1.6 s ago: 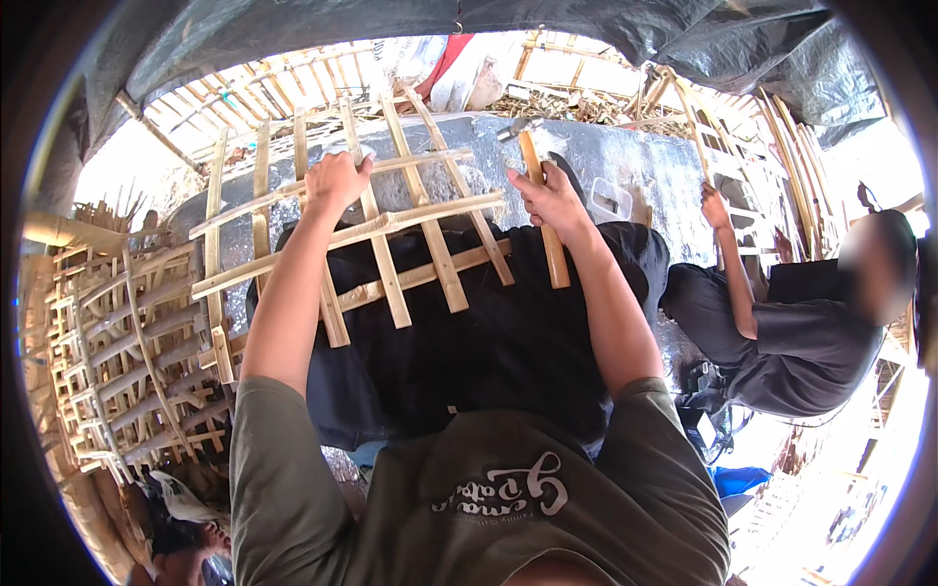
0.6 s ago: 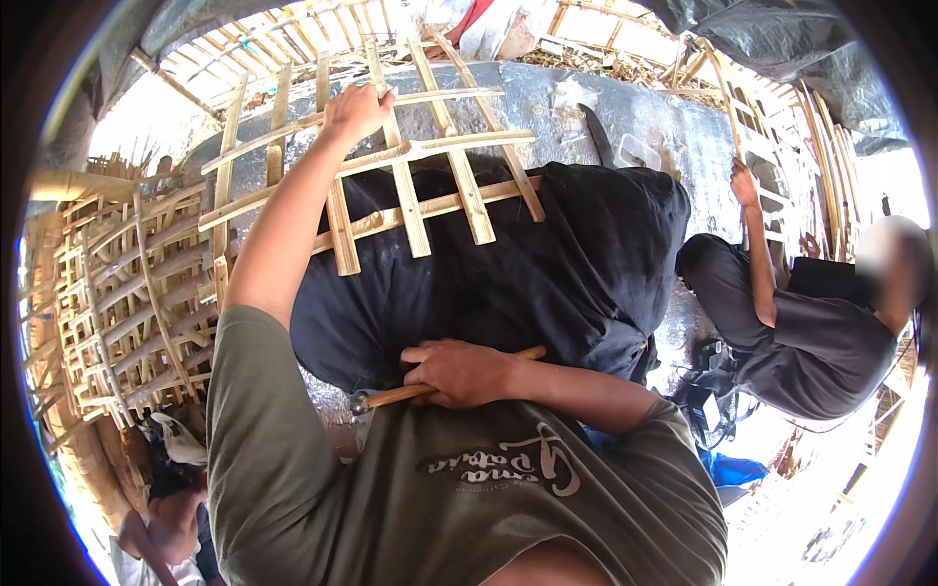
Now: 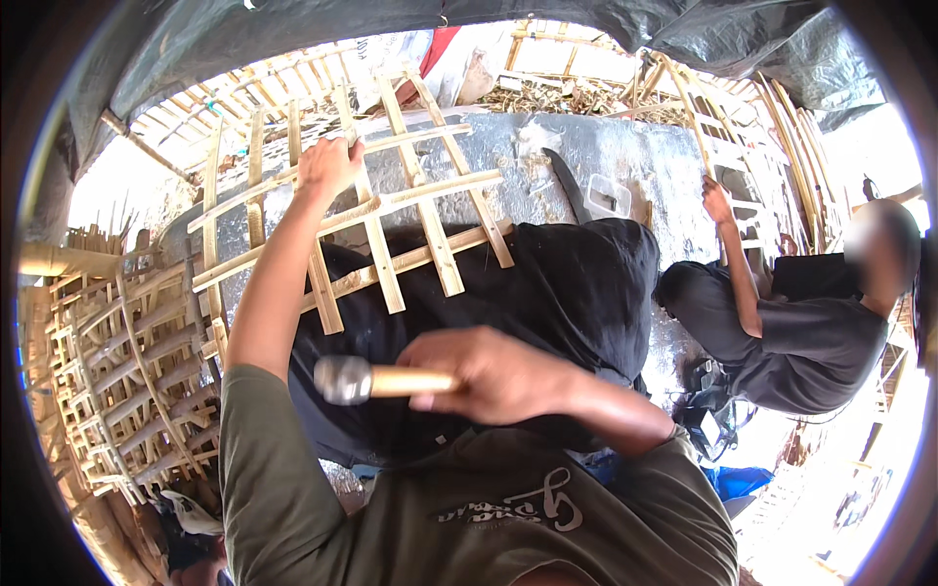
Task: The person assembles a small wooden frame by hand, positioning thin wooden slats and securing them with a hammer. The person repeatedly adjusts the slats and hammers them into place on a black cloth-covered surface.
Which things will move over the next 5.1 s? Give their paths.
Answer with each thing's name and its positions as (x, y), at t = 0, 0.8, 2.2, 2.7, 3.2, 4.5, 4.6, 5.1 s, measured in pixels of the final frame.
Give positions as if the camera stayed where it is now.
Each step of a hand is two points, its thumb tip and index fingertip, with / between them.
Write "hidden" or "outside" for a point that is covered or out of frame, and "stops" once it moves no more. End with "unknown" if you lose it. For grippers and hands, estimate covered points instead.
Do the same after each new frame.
hammer with wooden handle: (418, 382) (504, 144) (495, 160) (482, 151) stops
bamboo slat lattice frame: (344, 215) (354, 199) (360, 194) (351, 187) (344, 187) (348, 185) stops
black cloth: (484, 315) (484, 315) (484, 315) (484, 315) (442, 340) stops
left hand: (360, 143)/(339, 158) (370, 136)/(351, 153) (392, 155)/(373, 137) (352, 243)/(334, 232) (230, 305)/(243, 308) (257, 363)/(250, 366) (247, 381)/(241, 379) (198, 252)/(195, 250)
right hand: (419, 402)/(413, 382) (479, 141)/(494, 150) (463, 195)/(498, 165) (453, 189)/(488, 160) (448, 187)/(485, 155) (456, 188)/(488, 156) stops

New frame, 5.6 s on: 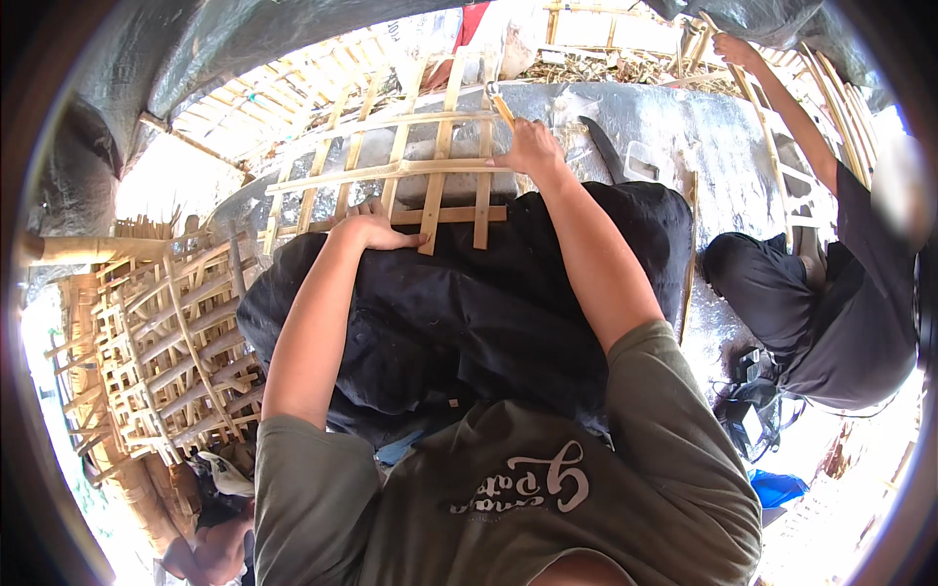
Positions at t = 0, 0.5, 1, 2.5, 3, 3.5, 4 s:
hammer with wooden handle: (511, 125) (504, 120) (505, 123) (506, 129) (571, 130) (545, 155) (548, 167)
left hand: (426, 243)/(375, 202) (434, 249)/(376, 210) (449, 189)/(413, 139) (496, 212)/(466, 163) unknown
right hand: (488, 165)/(522, 131) (486, 164)/(516, 126) (489, 167)/(518, 131) (491, 143)/(517, 132) (561, 129)/(569, 135) (548, 170)/(563, 156) (604, 124)/(621, 132)

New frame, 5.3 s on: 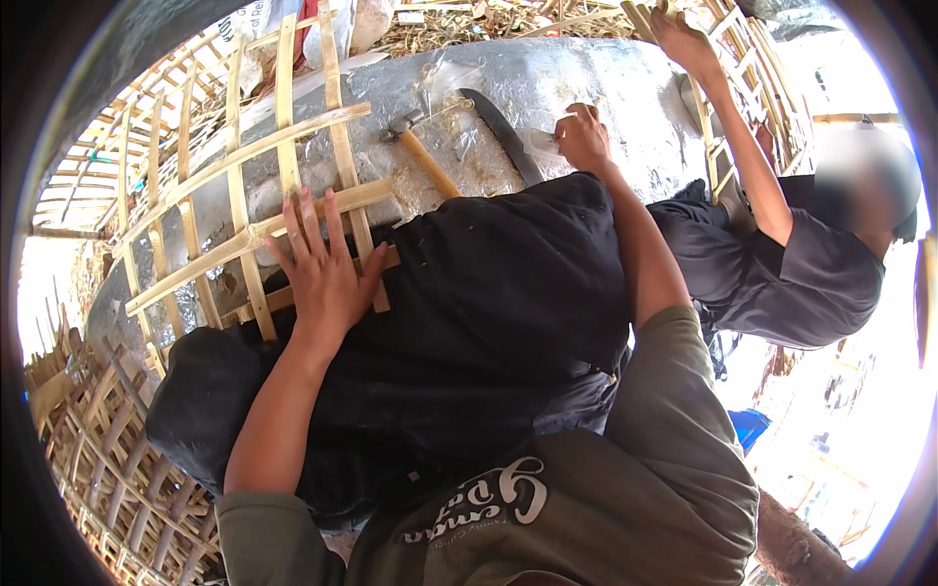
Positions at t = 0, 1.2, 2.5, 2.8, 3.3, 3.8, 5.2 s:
right hand: (563, 135)/(558, 135) (563, 137)/(565, 132) (571, 132)/(567, 132) (569, 137)/(567, 134) (565, 133)/(569, 129) (582, 116)/(580, 117) (561, 131)/(558, 128)

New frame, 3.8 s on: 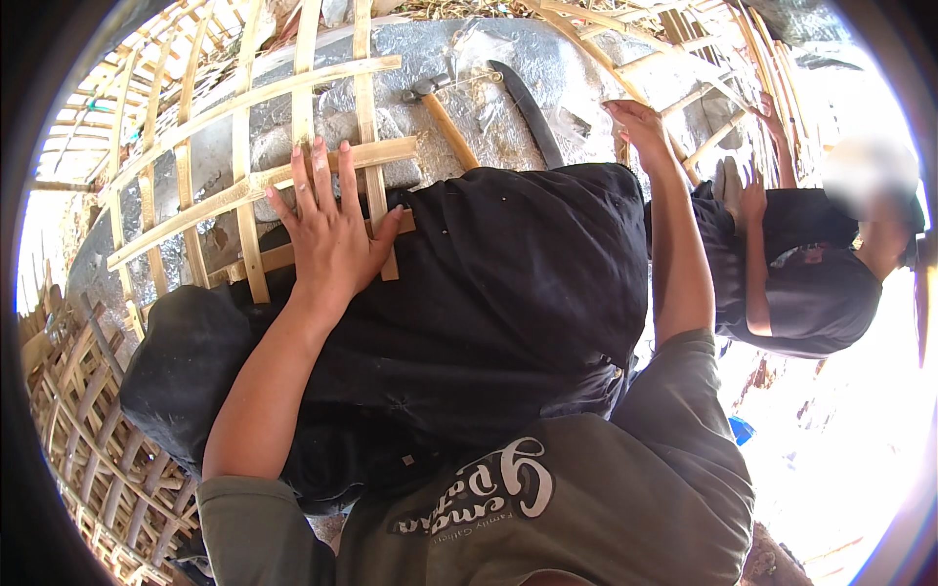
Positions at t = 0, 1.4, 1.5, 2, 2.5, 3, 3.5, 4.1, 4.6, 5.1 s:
small metal nails: hidden hidden hidden (595, 95) (511, 90) (376, 129) (381, 133) (380, 135) (379, 140) (373, 141)
right hand: (609, 106)/(606, 107) (584, 117)/(581, 114) (588, 115)/(586, 110) (607, 93)/(601, 92) (520, 93)/(515, 81) (384, 131)/(380, 129) (384, 134)/(383, 131) (380, 136)/(384, 135) (382, 143)/(380, 140) (391, 143)/(381, 141)

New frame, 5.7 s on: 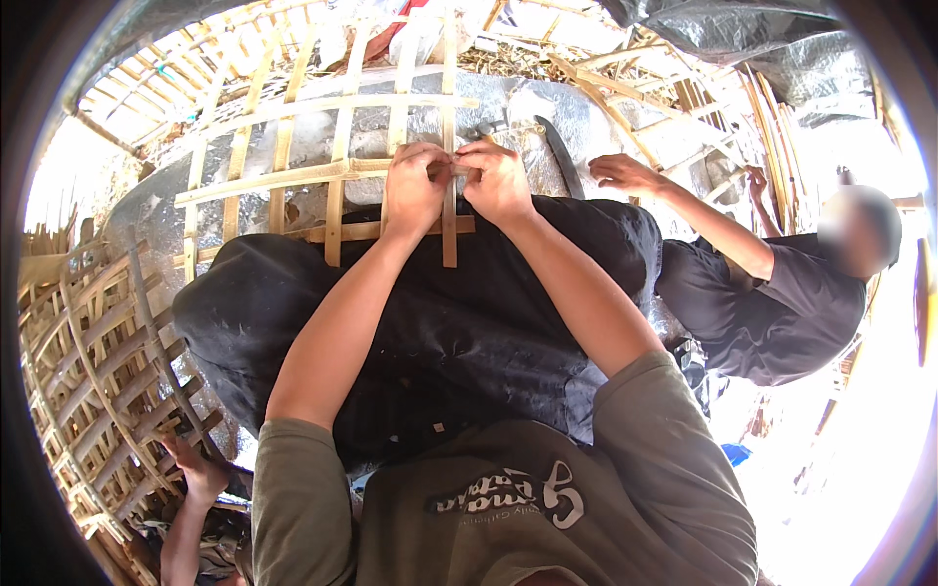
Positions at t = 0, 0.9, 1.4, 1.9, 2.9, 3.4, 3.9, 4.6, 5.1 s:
hammer with wooden handle: (506, 145) (506, 145) (506, 145) (506, 145) (521, 160) (560, 95) (514, 127) (513, 142) (505, 150)
right hand: (474, 168)/(455, 161) (465, 156)/(465, 147) (466, 147)/(465, 137) (483, 140)/(489, 130) (508, 171)/(517, 163) (554, 106)/(551, 101) (521, 144)/(521, 130) (510, 165)/(512, 150) (509, 168)/(512, 156)

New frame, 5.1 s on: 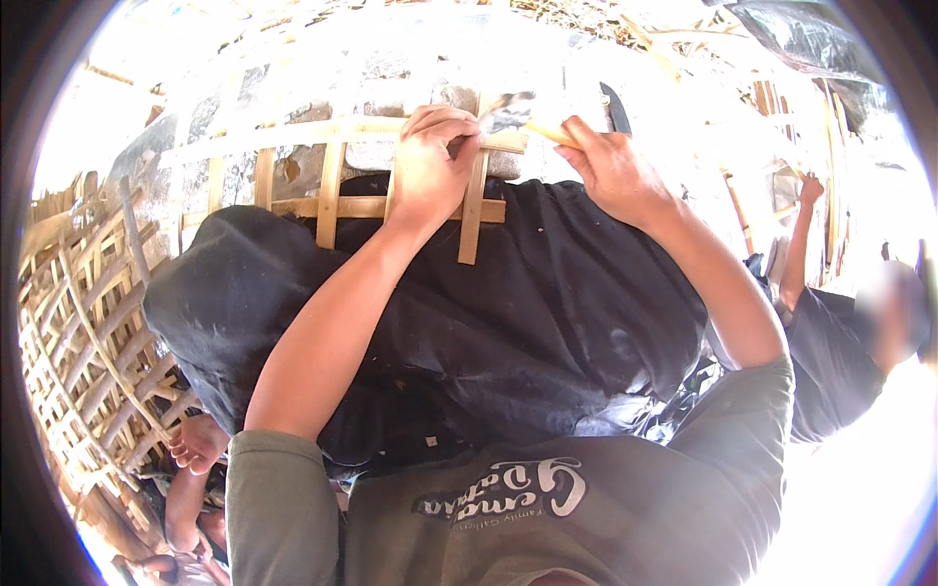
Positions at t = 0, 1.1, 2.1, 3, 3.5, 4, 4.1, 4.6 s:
hammer with wooden handle: (561, 138) (584, 131) (562, 105) (561, 110) (578, 97) (549, 147) (571, 135) (565, 138)
left hand: (475, 135)/(475, 131) (476, 134)/(475, 131) (480, 167)/(469, 127) (512, 206)/(521, 130) stops
right hand: (561, 147)/(567, 131) (563, 143)/(574, 123) (504, 143)/(549, 111) (524, 132)/(544, 108) (573, 108)/(568, 91) (558, 154)/(561, 137) (566, 143)/(568, 126) (567, 146)/(575, 130)

